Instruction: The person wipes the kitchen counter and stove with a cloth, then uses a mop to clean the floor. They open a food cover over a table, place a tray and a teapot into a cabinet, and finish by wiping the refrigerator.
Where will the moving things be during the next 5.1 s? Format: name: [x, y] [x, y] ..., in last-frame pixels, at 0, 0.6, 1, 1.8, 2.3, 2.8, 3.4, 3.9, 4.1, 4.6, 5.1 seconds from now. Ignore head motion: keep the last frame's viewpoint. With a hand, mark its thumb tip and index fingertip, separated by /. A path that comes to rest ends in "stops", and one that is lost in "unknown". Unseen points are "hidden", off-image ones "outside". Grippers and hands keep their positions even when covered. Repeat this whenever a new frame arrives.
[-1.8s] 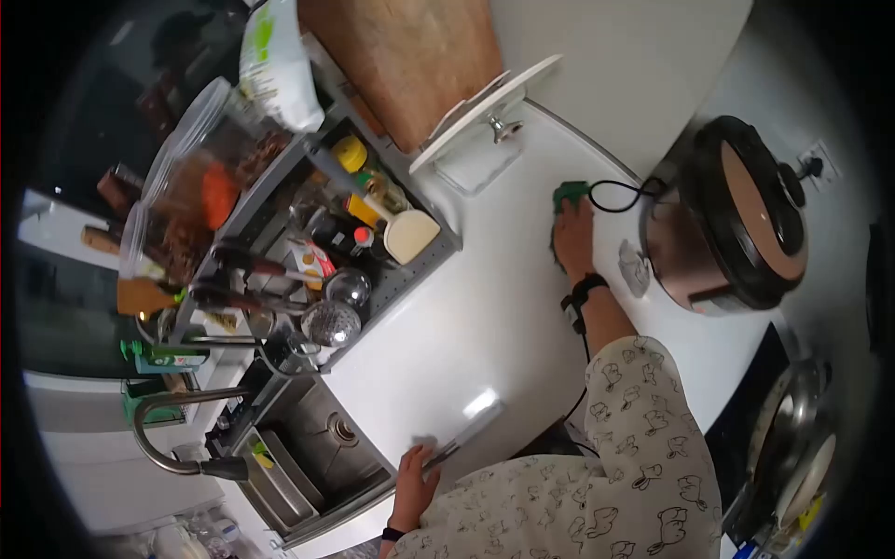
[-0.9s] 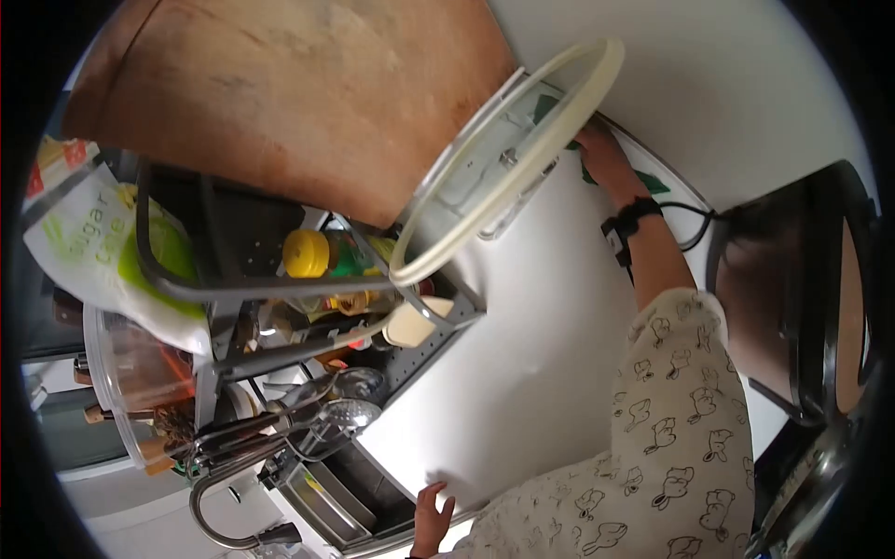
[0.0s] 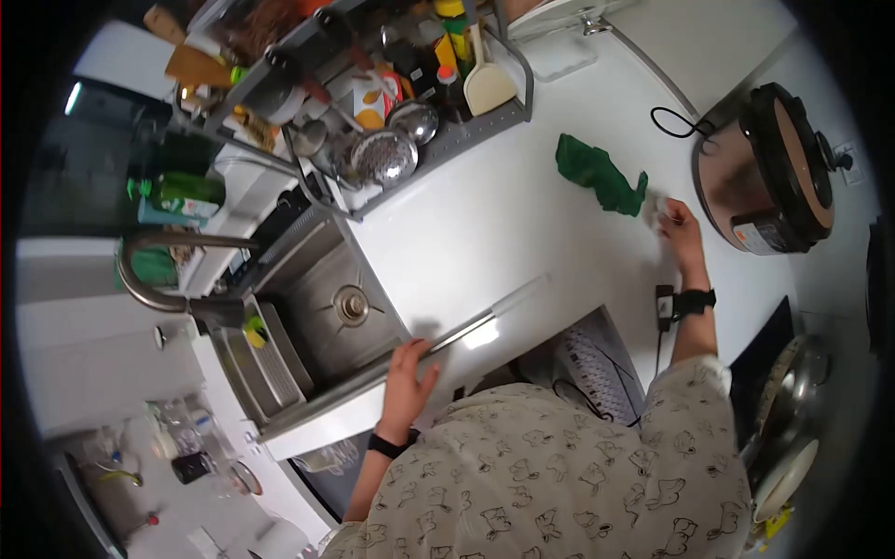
green cleaning cloth: [598, 173] [598, 173] [598, 173] [584, 158] [587, 155] [370, 320] [607, 195] [473, 280] [593, 159] [331, 336] [452, 319]
flat mop with steel pole and white head: [358, 384] [358, 384] [358, 384] [382, 377] [407, 418] [249, 420] [300, 406] [317, 414] [331, 432] [324, 456] [326, 469]
crumpled white tissue: [656, 212] [351, 445] [309, 465] hidden hidden hidden hidden hidden hidden hidden hidden
left hand: [435, 366]/[427, 344] [347, 449]/[343, 437] [308, 475]/[311, 469] [450, 348]/[446, 327] [434, 420]/[434, 398] [257, 424]/[243, 412] [316, 406]/[308, 396] [330, 417]/[327, 402] [342, 434]/[339, 417] [333, 460]/[328, 442] [344, 474]/[335, 457]
right hand: [662, 220]/[662, 202] [405, 401]/[375, 384] [450, 379]/[428, 365] [612, 175]/[598, 156] [598, 191]/[584, 166] [403, 321]/[380, 300] [596, 230]/[597, 213] [498, 297]/[485, 283] [592, 182]/[592, 160] [346, 327]/[329, 325] [480, 362]/[453, 340]

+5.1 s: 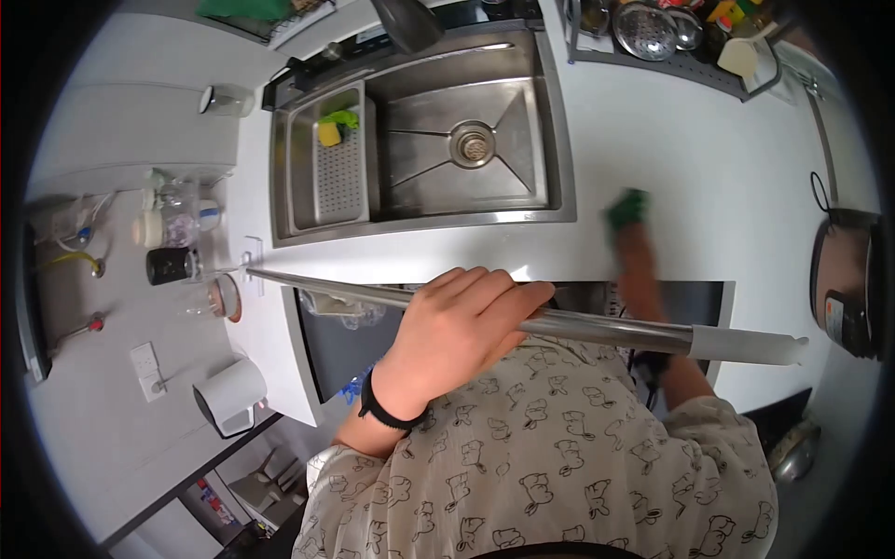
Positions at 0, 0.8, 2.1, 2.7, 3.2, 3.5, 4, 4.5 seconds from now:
green cleaning cloth: [626, 212] [793, 306] [700, 479] [691, 487] [642, 550] outside outside [602, 551]
flat mop with steel pole and white head: [468, 310] [446, 226] [497, 186] [374, 234] stops
left hand: [527, 326]/[541, 290] [544, 239]/[549, 221] [535, 248]/[550, 207] [624, 383]/[648, 359] [625, 489]/[648, 482] [630, 484]/[647, 475] [626, 499]/[642, 491] [631, 504]/[646, 494]
right hand: [628, 270]/[622, 232] [778, 324]/[791, 320] [684, 485]/[695, 481] [669, 497]/[685, 491] [625, 553]/[637, 551] outside outside [602, 555]/[610, 549]

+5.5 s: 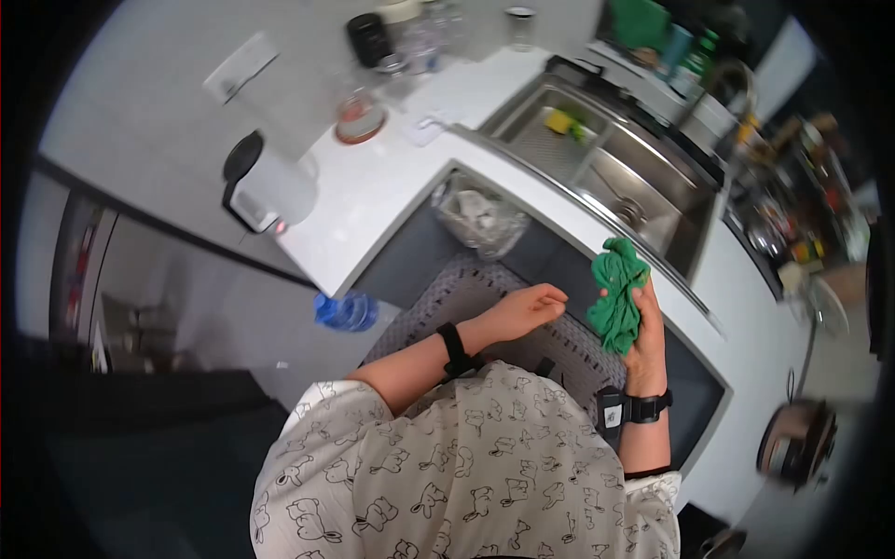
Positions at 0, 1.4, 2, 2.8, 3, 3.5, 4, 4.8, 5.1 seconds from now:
green cleaning cloth: [617, 295] [752, 301] [755, 326] [537, 171] [591, 153] [779, 192] [752, 85] [740, 86] [740, 85]
flat mop with steel pole and white head: [580, 205] [580, 205] [543, 242] [361, 360] [301, 353] [401, 303] [475, 278] [481, 278] [468, 302]
left hand: [554, 309]/[559, 300] [550, 207]/[547, 205] [527, 206]/[529, 213] [334, 348]/[335, 352] [277, 337]/[277, 340] [398, 282]/[397, 280] [469, 264]/[467, 266] [475, 260]/[471, 262] [465, 284]/[462, 286]
right hand: [633, 288]/[625, 258] [765, 284]/[759, 279] [770, 323]/[763, 320] [557, 172]/[558, 160] [629, 140]/[631, 150] [807, 207]/[795, 182] [737, 53]/[726, 46] [748, 64]/[747, 64] [760, 50]/[760, 56]

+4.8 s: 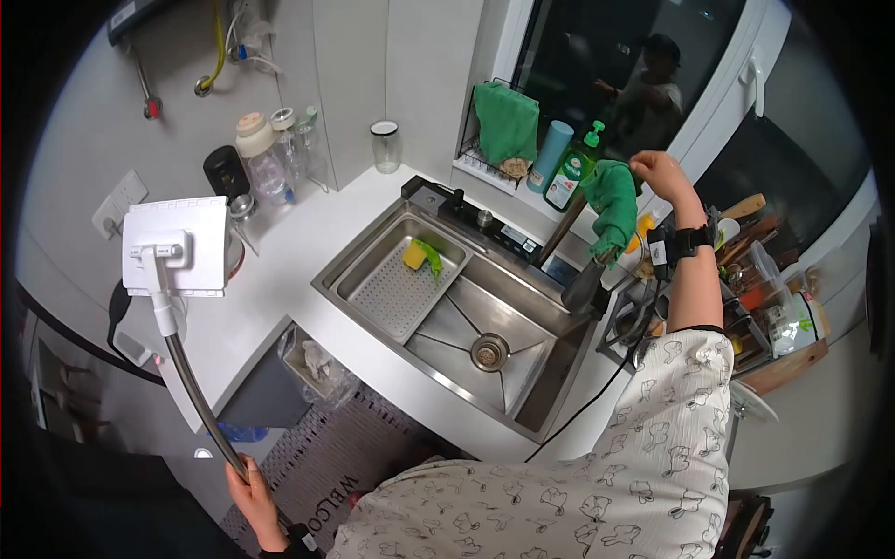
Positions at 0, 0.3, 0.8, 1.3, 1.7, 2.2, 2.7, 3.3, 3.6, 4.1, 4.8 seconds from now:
green cleaning cloth: [611, 204] [619, 196] [712, 179] [605, 207] [583, 215] [610, 210] [577, 213] [270, 463] [270, 463] hidden hidden
flat mop with steel pole and white head: [248, 479] [244, 493] [241, 499] [241, 508] [239, 509] [241, 505] [238, 506] hidden hidden [112, 446] [60, 350]
left hand: [248, 460]/[248, 459] [245, 476]/[246, 475] [241, 483]/[243, 481] [244, 495]/[246, 493] [242, 497]/[242, 496] [243, 492]/[244, 493] [243, 495]/[244, 496] outside/[137, 549] unknown
right hand: [632, 164]/[634, 163] [657, 137]/[657, 144] [756, 96]/[743, 96] [618, 158]/[612, 145] [622, 143]/[628, 146] [629, 168]/[630, 168] [620, 154]/[615, 149] [249, 471]/[234, 454] [202, 520]/[187, 504] [178, 472]/[186, 469] [91, 386]/[94, 386]

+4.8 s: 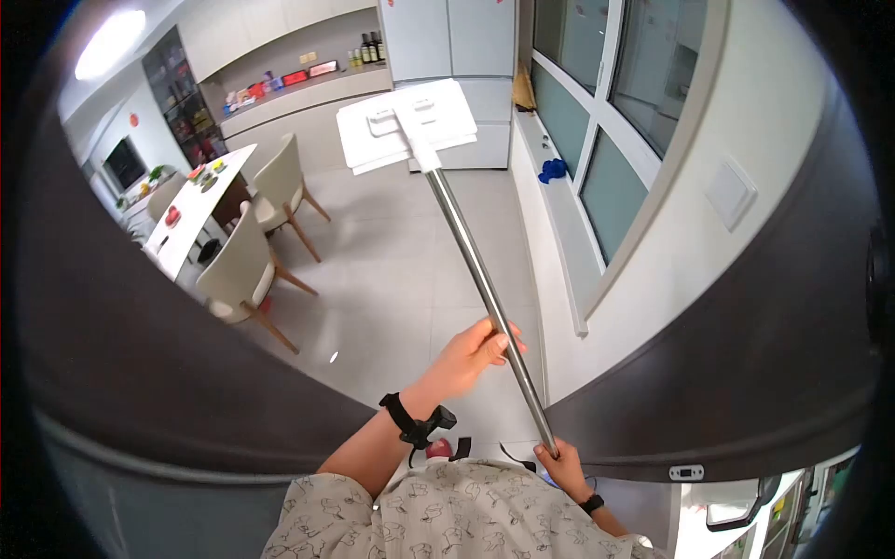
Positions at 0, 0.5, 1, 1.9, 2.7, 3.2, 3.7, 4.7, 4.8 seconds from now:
flat mop with steel pole and white head: [501, 328] [504, 189] [518, 137] [529, 100] [518, 51] [526, 66] [524, 66] stops
left hand: [505, 338]/[517, 331] [487, 223]/[489, 218] [415, 179]/[416, 187] [483, 110]/[484, 113] [528, 78]/[528, 79] [529, 79]/[529, 82] [525, 81]/[525, 82] [519, 79]/[519, 78] [518, 79]/[518, 78]
right hand: [537, 450]/[545, 457] [522, 260]/[530, 273] [528, 173]/[534, 184] [543, 124]/[547, 125] [520, 39]/[517, 37] [525, 104]/[529, 105] [531, 117]/[533, 116] stops

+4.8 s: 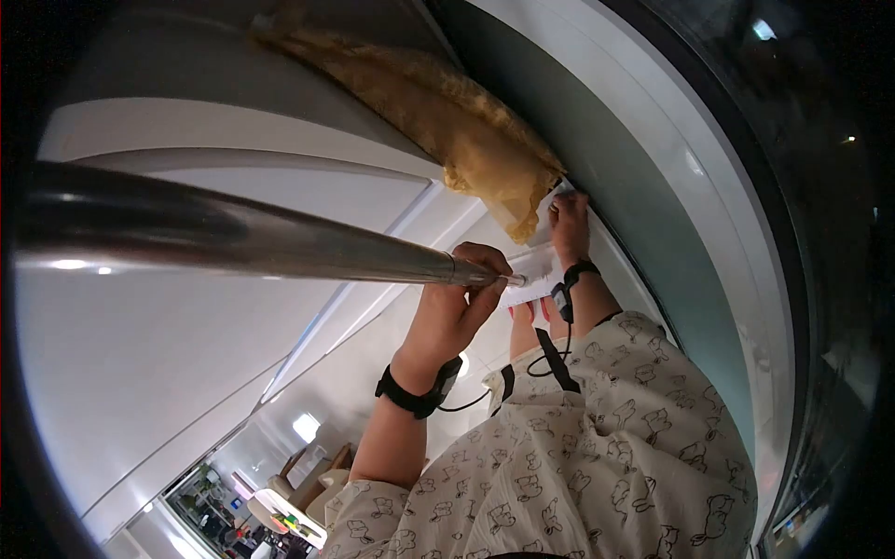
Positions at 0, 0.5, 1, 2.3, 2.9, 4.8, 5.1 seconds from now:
flat mop with steel pole and white head: [441, 267] [473, 275] [457, 285] [425, 96] stops
folded yellow food cover: [454, 126] [454, 126] [454, 126] [454, 126] [454, 126] [501, 334] [373, 430]
left hand: [498, 285]/[493, 278] [505, 274]/[506, 262] [495, 283]/[491, 274] [450, 274]/[483, 274] [429, 297]/[442, 286] [353, 495]/[370, 489] [375, 534]/[356, 514]
right hand: [551, 208]/[557, 197] [576, 239]/[575, 228] [568, 224]/[564, 215] [466, 318]/[459, 303] [422, 384]/[394, 365] unknown

